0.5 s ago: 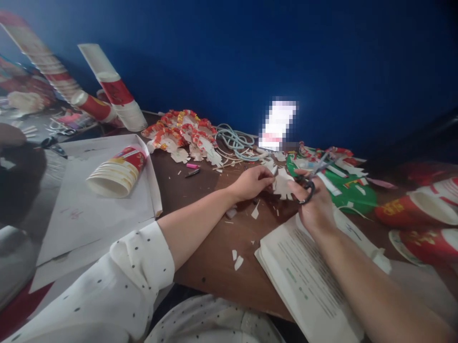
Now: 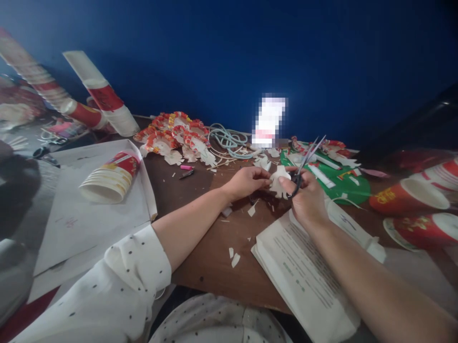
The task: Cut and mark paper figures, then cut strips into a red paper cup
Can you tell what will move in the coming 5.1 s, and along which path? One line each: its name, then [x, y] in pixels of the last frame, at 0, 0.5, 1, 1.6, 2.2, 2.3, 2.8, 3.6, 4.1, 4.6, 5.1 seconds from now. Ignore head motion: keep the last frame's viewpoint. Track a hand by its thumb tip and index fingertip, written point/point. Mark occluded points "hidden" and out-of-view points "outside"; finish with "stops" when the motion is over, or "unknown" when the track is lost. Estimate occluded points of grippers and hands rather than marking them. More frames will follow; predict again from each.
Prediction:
white cut-out paper figure: [280, 181] [279, 182] [280, 184] [276, 186] [272, 189] [272, 189] [282, 185] [280, 181] [277, 171] stops

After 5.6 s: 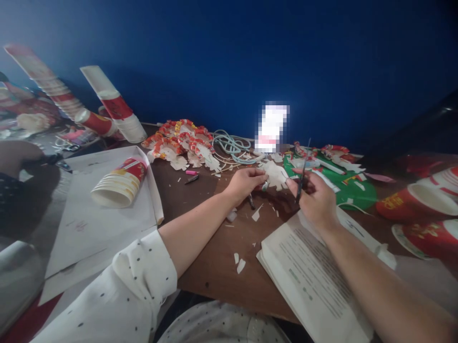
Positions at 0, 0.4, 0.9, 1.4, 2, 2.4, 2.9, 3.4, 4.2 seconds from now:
black-handled scissors: [303, 175] [287, 181] [286, 182] [284, 182] [307, 174] [303, 173] [296, 175] [292, 177] [297, 175]
right hand: [287, 182]/[293, 170] [295, 189]/[292, 175] [299, 190]/[290, 177] [297, 190]/[288, 179] [293, 180]/[297, 169] [288, 181]/[289, 168] [279, 184]/[283, 175] [277, 185]/[279, 176] [279, 184]/[284, 174]

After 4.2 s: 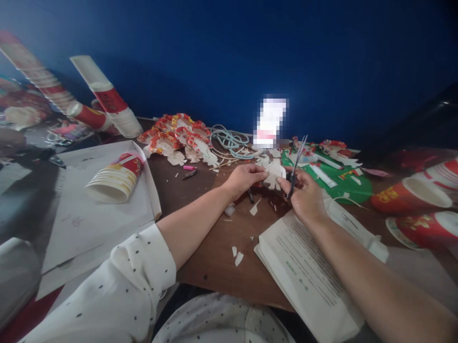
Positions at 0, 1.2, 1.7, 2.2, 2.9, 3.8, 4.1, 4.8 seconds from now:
black-handled scissors: [295, 170] [281, 178] [278, 179] [285, 175] [296, 169] [296, 171] stops
white cut-out paper figure: [274, 172] [267, 170] [266, 168] [271, 173] [277, 173] [268, 160] [274, 166] [279, 169]
left hand: [269, 174]/[267, 174] [264, 168]/[260, 169] [264, 166]/[261, 168] [267, 171]/[264, 171] [272, 177]/[269, 174] [263, 165]/[261, 162] [267, 171]/[265, 166] [269, 177]/[269, 170]
right hand: [277, 178]/[282, 168] [294, 186]/[285, 174] [288, 187]/[280, 176] unknown

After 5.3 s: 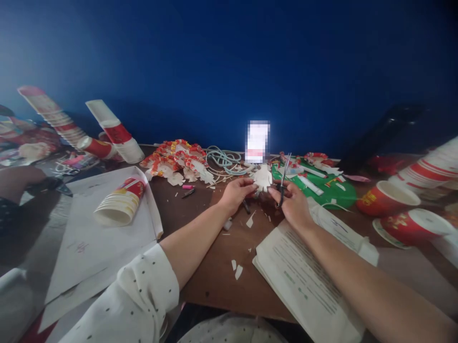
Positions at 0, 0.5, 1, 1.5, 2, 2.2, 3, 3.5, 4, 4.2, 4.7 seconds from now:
black-handled scissors: [283, 180] [284, 182] [284, 181] [284, 182] [284, 182] [284, 182] [284, 181] [284, 182] [285, 181] [285, 181] [265, 195]
left hand: [260, 185]/[254, 183] [261, 188]/[257, 185] [261, 188]/[257, 185] [262, 188]/[257, 185] [262, 188]/[257, 185] [261, 188]/[257, 185] [261, 188]/[258, 186] [260, 185]/[256, 184] [261, 185]/[257, 186] [261, 184]/[257, 185] [251, 178]/[250, 179]
right hand: [269, 189]/[274, 182] [270, 188]/[275, 182] [269, 189]/[275, 182] [270, 189]/[275, 183] [269, 188]/[275, 183] [270, 188]/[275, 182] [268, 189]/[276, 182] [267, 190]/[276, 182] [268, 189]/[277, 180] [269, 188]/[278, 180] [257, 201]/[257, 194]

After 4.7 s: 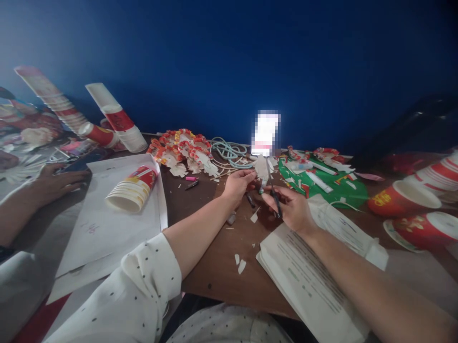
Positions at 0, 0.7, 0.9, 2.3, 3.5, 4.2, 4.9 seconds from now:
black-handled scissors: [273, 191] [265, 191] stops
right hand: [264, 196]/[264, 189] [258, 201]/[258, 198] [258, 201]/[258, 198] [260, 199]/[259, 195] [259, 198]/[258, 196] stops

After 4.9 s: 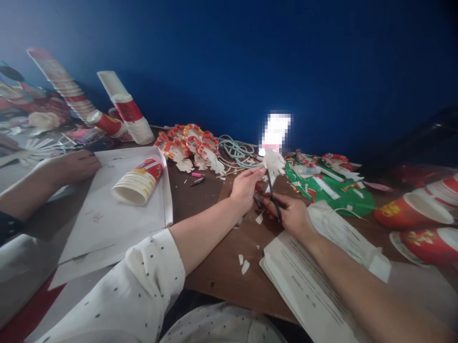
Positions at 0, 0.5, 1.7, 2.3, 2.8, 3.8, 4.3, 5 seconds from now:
black-handled scissors: [272, 193] [272, 193] [272, 192] [286, 192] [285, 194] [289, 201] stops
white cut-out paper figure: [274, 163] [274, 163] [273, 163] [266, 163] [269, 164] [278, 167] [291, 180] [290, 180]
left hand: [266, 169]/[264, 169] [267, 169]/[264, 169] [265, 170]/[263, 170] [261, 167]/[258, 167] [264, 167]/[260, 167] [271, 173]/[268, 172] [284, 184]/[279, 185] [285, 186]/[279, 187]
right hand: [264, 200]/[261, 196] [266, 199]/[263, 196] [264, 200]/[261, 199] [275, 197]/[278, 191] [287, 201]/[291, 194] [290, 188]/[289, 181] [291, 184]/[291, 191] [290, 185]/[289, 188]

